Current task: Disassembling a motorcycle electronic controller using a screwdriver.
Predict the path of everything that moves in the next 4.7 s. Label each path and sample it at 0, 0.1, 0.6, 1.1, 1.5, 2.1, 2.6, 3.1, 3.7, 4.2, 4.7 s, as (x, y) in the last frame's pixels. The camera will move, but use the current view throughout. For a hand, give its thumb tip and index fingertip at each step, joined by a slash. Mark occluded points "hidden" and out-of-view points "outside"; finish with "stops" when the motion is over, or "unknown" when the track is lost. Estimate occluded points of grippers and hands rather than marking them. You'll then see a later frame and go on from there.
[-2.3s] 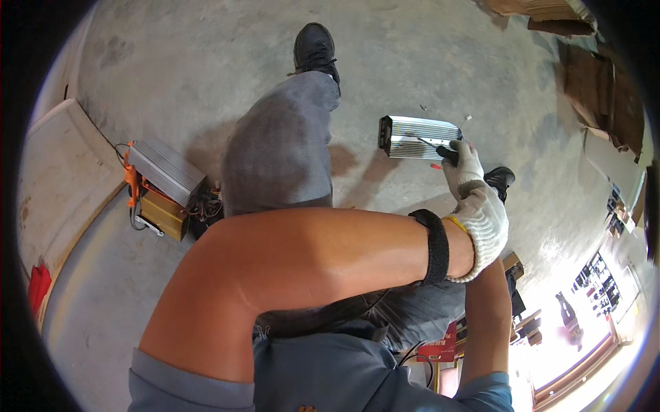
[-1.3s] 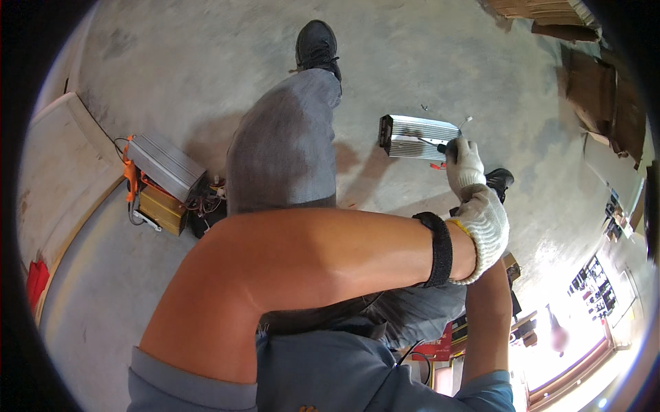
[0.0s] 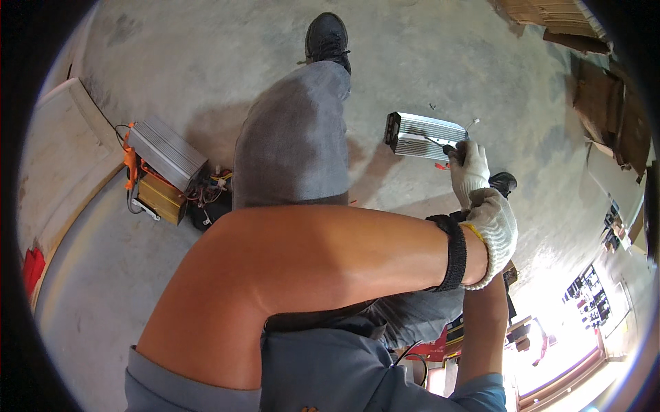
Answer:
screwdriver with black and red handle: (447, 149) (455, 155) (448, 151) (445, 152) (451, 154) (446, 149) (448, 154) (450, 156) (453, 158) (471, 149) (448, 142)
left hand: (484, 213)/(481, 210) (485, 216)/(482, 210) (483, 213)/(481, 204) (482, 215)/(480, 205) (482, 213)/(479, 206) (490, 217)/(486, 207) (487, 226)/(489, 217) (482, 220)/(482, 215) (485, 225)/(488, 217) (482, 204)/(478, 194) (508, 229)/(509, 215)
right hand: (456, 153)/(464, 147) (459, 155)/(470, 151) (452, 157)/(457, 148) (453, 158)/(459, 151) (466, 158)/(471, 159) (455, 158)/(459, 144) (449, 168)/(453, 151) (465, 151)/(463, 160) (462, 159)/(467, 155) (470, 168)/(466, 164) (434, 148)/(438, 151)

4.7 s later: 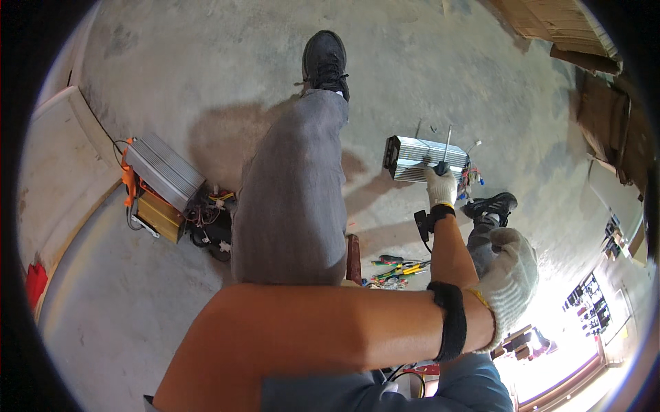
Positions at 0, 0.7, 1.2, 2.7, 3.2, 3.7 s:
silver finned controller with colored wires: (425, 160) (425, 160) (425, 160) (419, 160) (421, 162) (479, 217)
screwdriver with black and red handle: (443, 162) (445, 158) (463, 156) (469, 170) (475, 177) (454, 182)
left hand: (500, 264)/(502, 249) (502, 270)/(504, 254) (489, 269)/(493, 255) (469, 271)/(471, 255) (473, 269)/(475, 251) (475, 202)/(468, 183)
right hand: (429, 169)/(434, 171) (429, 161)/(430, 166) (450, 158)/(448, 159) (451, 165)/(449, 163) (458, 175)/(456, 172) (437, 184)/(445, 180)

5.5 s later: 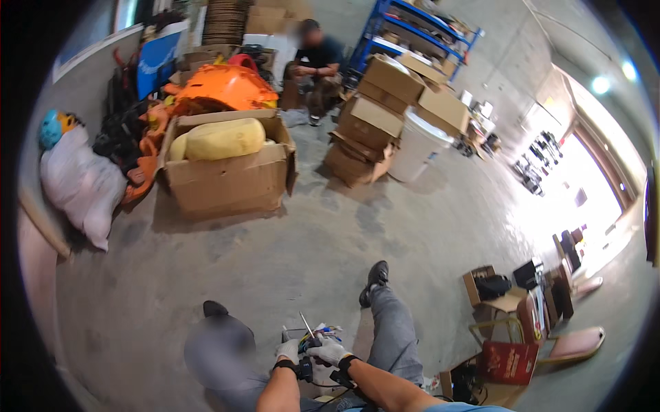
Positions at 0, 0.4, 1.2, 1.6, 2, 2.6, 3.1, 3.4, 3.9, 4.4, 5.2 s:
silver finned controller with colored wires: (299, 342) (306, 342) (307, 341) (303, 345) (306, 341) (322, 313) (344, 276) (348, 280) (325, 306) (322, 309) (323, 329)
screwdriver with black and red handle: (312, 336) (329, 317) (346, 282) (347, 282) (344, 287) (350, 309) (367, 278) (375, 274) (346, 288) (346, 298) (333, 319)
left hand: (298, 342)/(294, 344) (305, 353)/(304, 349) (303, 349)/(308, 353) (298, 362)/(300, 367) (304, 353)/(289, 350) (310, 327)/(293, 313) (334, 324)/(313, 286) (328, 333)/(305, 291) (322, 319)/(296, 284) (314, 317)/(306, 296) (315, 339)/(311, 316)
right hand: (308, 352)/(315, 337) (326, 330)/(327, 333) (349, 289)/(347, 293) (348, 290)/(347, 295) (345, 297)/(346, 299) (341, 310)/(340, 313) (363, 273)/(351, 276) (369, 279)/(361, 275) (343, 313)/(338, 289) (338, 317)/(328, 299) (331, 333)/(333, 319)

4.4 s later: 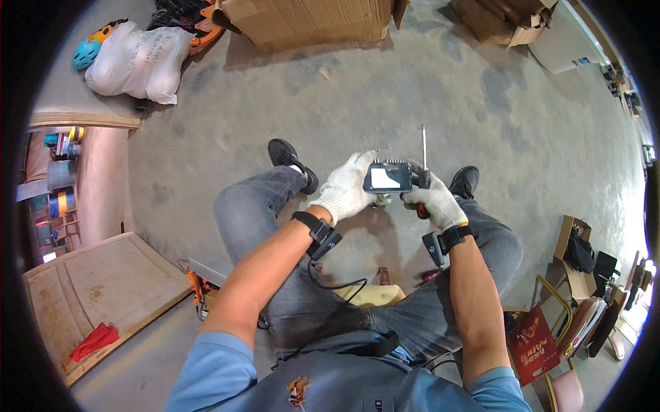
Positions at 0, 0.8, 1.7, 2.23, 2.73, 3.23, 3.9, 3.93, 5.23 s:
silver finned controller with colored wires: (389, 178) (388, 199) (373, 191) stops
screwdriver with black and red handle: (425, 173) (405, 190) (418, 191) (404, 215) (399, 212) (393, 204) stops
left hand: (374, 186)/(372, 155) (373, 209)/(378, 179) (361, 198)/(352, 181) (363, 200)/(355, 180) (368, 194)/(357, 178) (369, 198)/(358, 181) stops
right hand: (406, 196)/(402, 166) (395, 207)/(406, 190) (410, 206)/(419, 195) (408, 234)/(417, 212) (407, 225)/(416, 209) (403, 217)/(412, 202) (401, 218)/(406, 203) stops

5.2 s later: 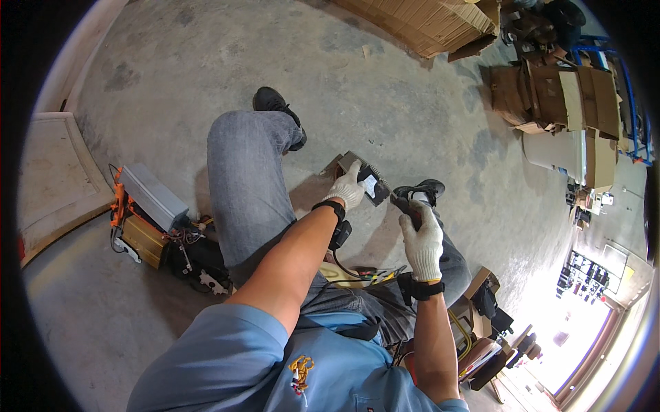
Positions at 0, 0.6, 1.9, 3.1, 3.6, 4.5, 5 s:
silver finned controller with colored wires: (366, 179) (365, 179) (367, 179) (371, 182) (378, 180) (348, 178) (362, 185)
screwdriver with black and red handle: (398, 201) (398, 201) (401, 202) (407, 203) (415, 210) (405, 209) (399, 209)
left hand: (362, 186)/(354, 163) (362, 186)/(354, 163) (364, 189)/(357, 166) (370, 192)/(364, 169) (383, 190)/(372, 166) (361, 190)/(351, 169) (360, 195)/(355, 170)
right hand: (406, 217)/(414, 203) (406, 218)/(414, 203) (408, 208)/(412, 206) (414, 207)/(419, 202) (428, 211)/(420, 218) (401, 198)/(409, 200) (408, 208)/(413, 213)

